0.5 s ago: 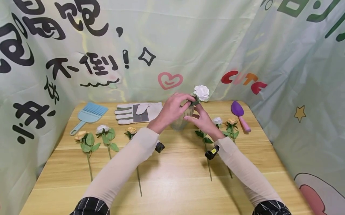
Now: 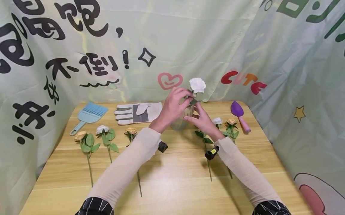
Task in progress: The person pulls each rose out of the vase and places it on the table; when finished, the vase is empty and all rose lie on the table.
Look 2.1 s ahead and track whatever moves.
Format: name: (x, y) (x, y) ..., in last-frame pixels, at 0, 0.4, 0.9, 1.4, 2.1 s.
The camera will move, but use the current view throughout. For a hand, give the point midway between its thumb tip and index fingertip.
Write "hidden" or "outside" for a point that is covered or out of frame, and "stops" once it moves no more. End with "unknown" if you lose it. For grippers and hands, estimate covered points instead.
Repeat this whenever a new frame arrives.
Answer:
white rose with green stem: (195, 95) (171, 68) (137, 71) (152, 122) (160, 140)
left hand: (196, 97) (176, 68) (139, 70) (154, 120) (164, 138)

